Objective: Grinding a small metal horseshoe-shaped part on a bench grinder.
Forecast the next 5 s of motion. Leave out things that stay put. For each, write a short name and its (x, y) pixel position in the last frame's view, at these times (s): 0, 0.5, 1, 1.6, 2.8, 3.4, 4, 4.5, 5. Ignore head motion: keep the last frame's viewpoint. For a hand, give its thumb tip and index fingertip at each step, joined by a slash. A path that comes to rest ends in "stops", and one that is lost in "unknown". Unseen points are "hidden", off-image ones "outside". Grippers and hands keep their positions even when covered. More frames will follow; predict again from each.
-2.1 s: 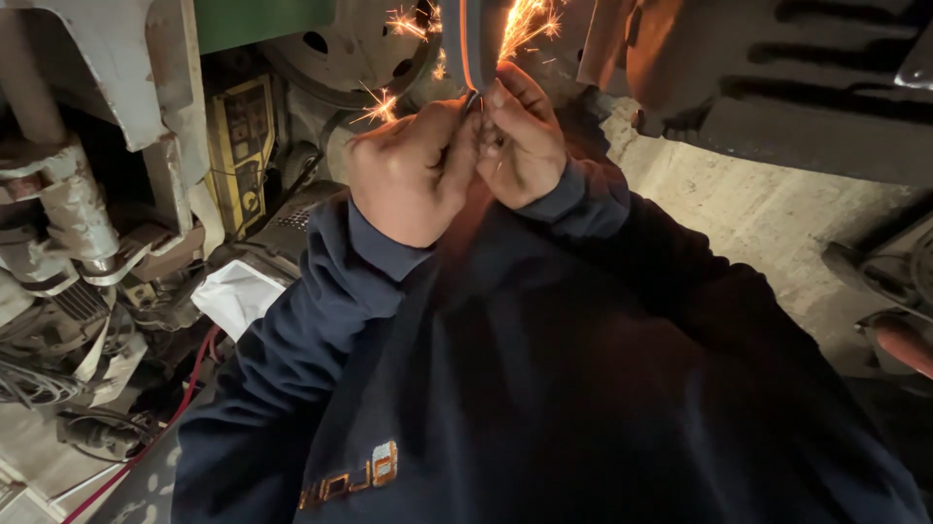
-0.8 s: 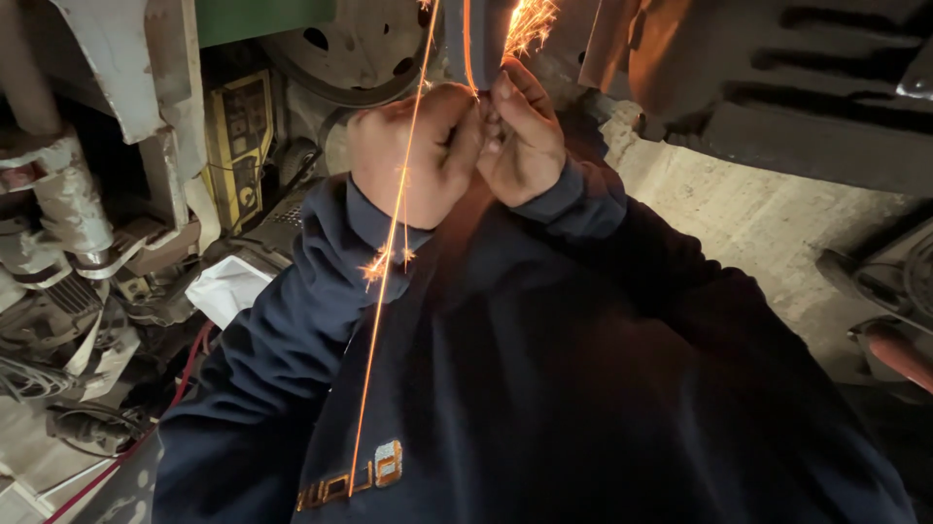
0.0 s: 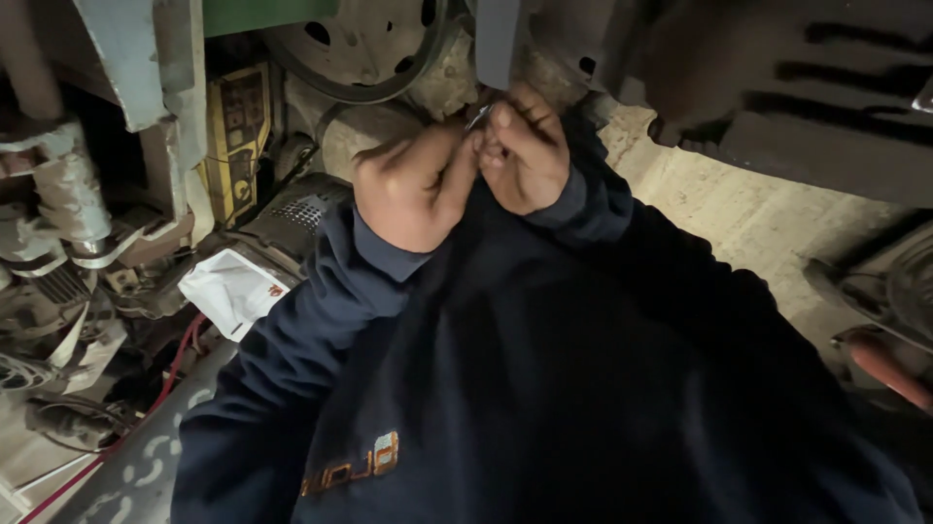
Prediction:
small horseshoe-shaped metal part: (478, 116) (473, 119) (474, 116) (475, 118) (486, 111) (465, 199) (448, 272) (456, 267) (450, 313)
left hand: (468, 134)/(462, 138) (465, 138)/(461, 139) (463, 136)/(461, 130) (464, 139)/(465, 125) (477, 122)/(465, 124) (445, 210)/(460, 212) (423, 287)/(423, 284) (426, 284)/(414, 269) (420, 305)/(405, 286)
right hand: (509, 112)/(492, 96) (504, 113)/(482, 86) (503, 109)/(486, 89) (502, 110)/(493, 105) (509, 101)/(507, 97) (494, 202)/(509, 163) (453, 283)/(470, 238) (474, 292)/(491, 247) (483, 312)/(486, 289)

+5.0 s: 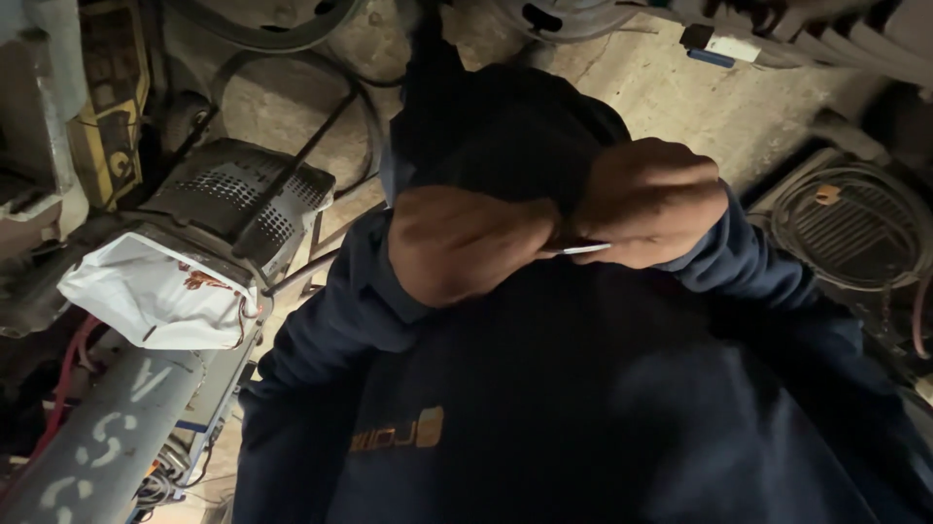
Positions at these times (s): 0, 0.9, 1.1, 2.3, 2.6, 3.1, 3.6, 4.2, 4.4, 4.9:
small horseshoe-shaped metal part: (571, 249) (569, 215) (569, 203) (571, 45) (572, 42) (574, 49) (581, 45) (577, 42) stops
left hand: (552, 240)/(544, 217) (550, 221)/(553, 187) (553, 211)/(547, 186) (573, 67)/(569, 63) (574, 64)/(570, 56) (573, 73)/(572, 64) (585, 67)/(584, 57) (585, 53)/(569, 72) (589, 47)/(567, 68) (586, 49)/(566, 51)
right hand: (587, 250)/(596, 224) (578, 225)/(584, 210) (582, 212)/(590, 195) (584, 46)/(555, 44) (583, 44)/(555, 43) (584, 51)/(555, 49) (590, 46)/(560, 43) (590, 42)/(564, 36) (587, 43)/(564, 31) (591, 39)/(554, 21)

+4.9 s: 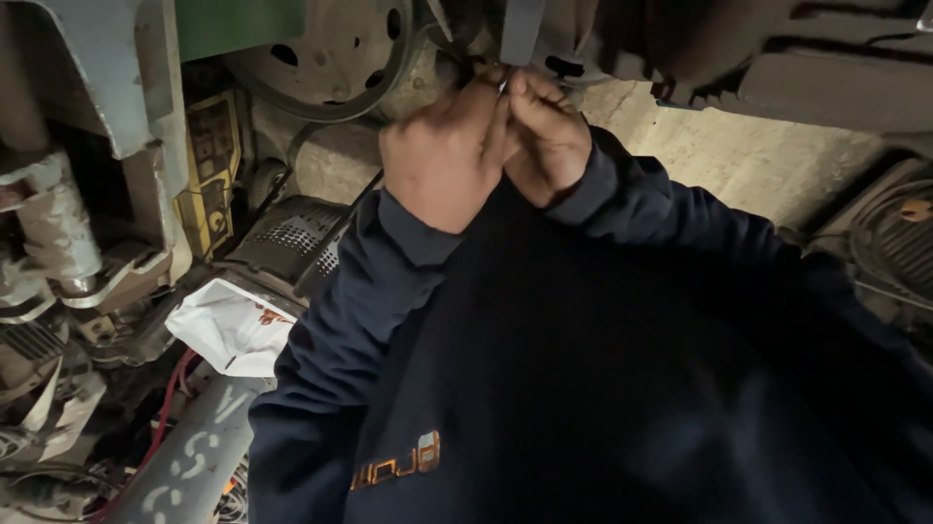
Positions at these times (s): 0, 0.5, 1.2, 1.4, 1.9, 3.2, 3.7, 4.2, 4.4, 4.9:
small horseshoe-shaped metal part: (503, 87) (474, 141) (465, 133) (468, 131) (469, 137) (487, 235) (498, 218) (482, 197) (486, 212) (503, 257)
left hand: (501, 98)/(486, 102) (475, 162)/(471, 148) (466, 153)/(460, 141) (466, 155)/(468, 138) (466, 166)/(475, 167) (481, 230)/(495, 228) (476, 229)/(480, 229) (465, 208)/(459, 192) (465, 215)/(450, 199) (482, 254)/(476, 239)
right hand: (524, 84)/(489, 73) (474, 148)/(475, 139) (471, 136)/(466, 139) (474, 133)/(473, 140) (471, 150)/(470, 141) (481, 219)/(478, 194) (510, 207)/(499, 194) (492, 202)/(499, 181) (503, 228)/(500, 196) (513, 272)/(521, 242)

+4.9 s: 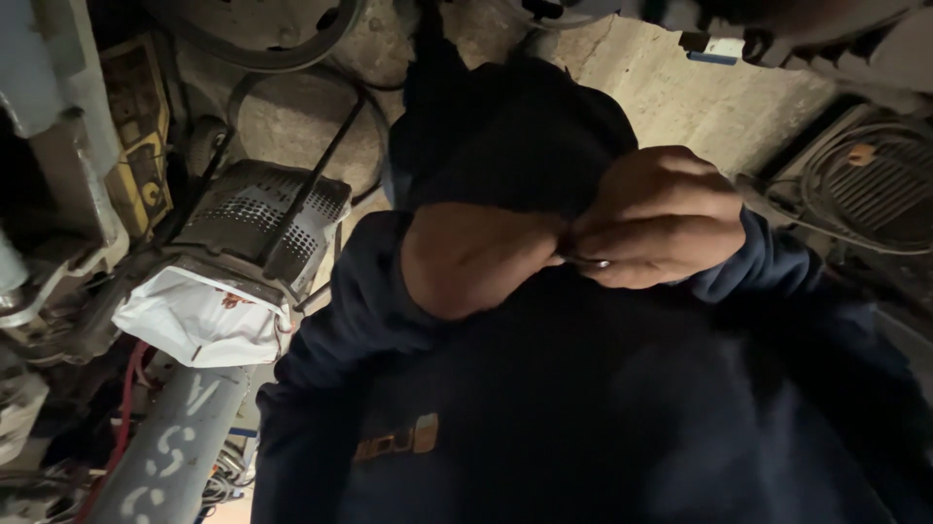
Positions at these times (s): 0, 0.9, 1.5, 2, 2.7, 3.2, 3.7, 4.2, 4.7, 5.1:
small horseshoe-shaped metal part: (580, 259) (558, 218) (546, 269) (540, 305) (569, 332) (574, 315) (576, 296) (577, 230) (558, 184) (546, 169)
left hand: (556, 256)/(550, 241) (549, 239)/(539, 220) (548, 267)/(550, 252) (546, 284)/(552, 282) (540, 303)/(581, 316) (515, 332)/(547, 345) (549, 341)/(556, 330) (547, 239)/(533, 219) (528, 176)/(521, 165) (518, 155)/(511, 149)
right hand: (589, 273)/(602, 243) (593, 275)/(604, 197) (583, 284)/(592, 270) (594, 304)/(590, 312) (596, 318)/(597, 339) (602, 310)/(591, 337) (611, 314)/(605, 313) (604, 238)/(614, 222) (589, 181)/(587, 199) (577, 158)/(569, 181)

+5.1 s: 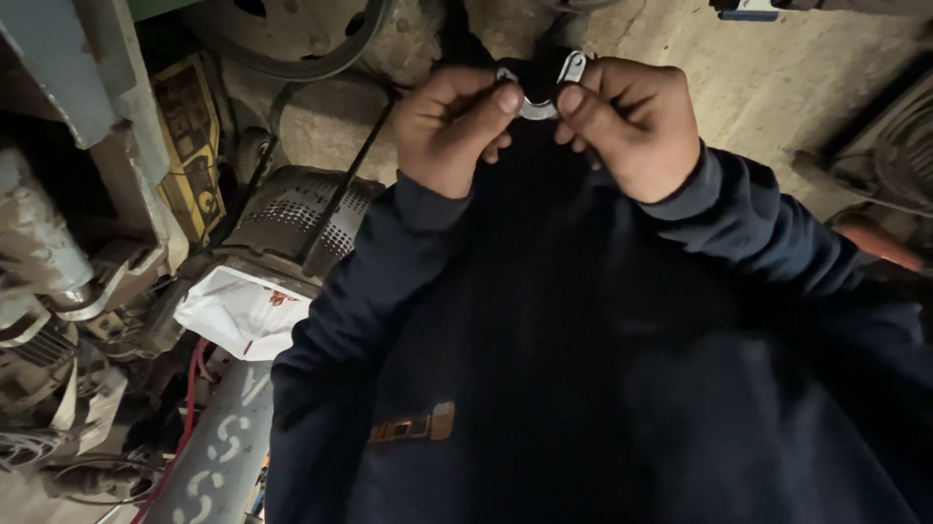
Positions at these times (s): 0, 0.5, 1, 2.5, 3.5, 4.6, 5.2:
small horseshoe-shaped metal part: (539, 108) (536, 104) (529, 113) (523, 83) (580, 102) (547, 44) (557, 55)
left hand: (507, 94)/(503, 91) (503, 90)/(501, 86) (506, 103)/(510, 100) (492, 85)/(503, 78) (563, 111)/(564, 85) (504, 55)/(505, 47) (484, 70)/(503, 53)
right hand: (570, 92)/(567, 121) (567, 88)/(563, 114) (556, 107)/(561, 118) (547, 86)/(557, 93) (609, 128)/(612, 111) (578, 70)/(569, 77) (582, 76)/(582, 87)

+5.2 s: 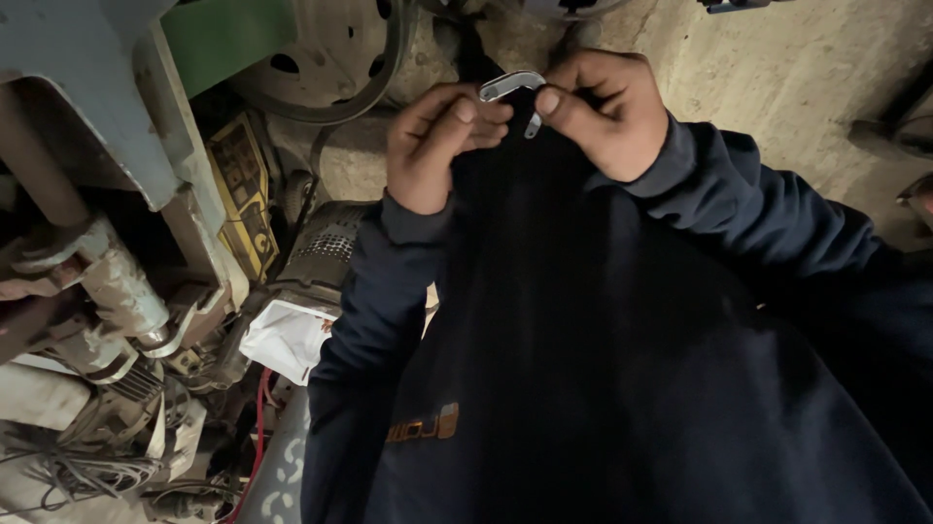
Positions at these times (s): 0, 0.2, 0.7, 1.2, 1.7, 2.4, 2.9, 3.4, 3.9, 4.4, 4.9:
small horseshoe-shaped metal part: (522, 83) (522, 88) (514, 86) (510, 81) (509, 78) (509, 78) (512, 84) (519, 86) (541, 103) (543, 97) (539, 94)
left hand: (458, 107)/(477, 88) (473, 111)/(491, 98) (480, 106)/(492, 102) (474, 103)/(486, 96) (473, 96)/(484, 93) (477, 97)/(485, 90) (478, 104)/(486, 105) (486, 110)/(490, 105) (508, 134)/(513, 125) (517, 117)/(523, 121) (515, 115)/(521, 116)
right hand: (546, 98)/(551, 107) (546, 103)/(551, 111) (537, 105)/(543, 109) (534, 100)/(540, 104) (531, 97)/(535, 102) (531, 95)/(534, 97) (534, 101)/(544, 93) (543, 104)/(543, 97) (565, 115)/(555, 107) (575, 115)/(566, 102) (567, 129)/(564, 117)

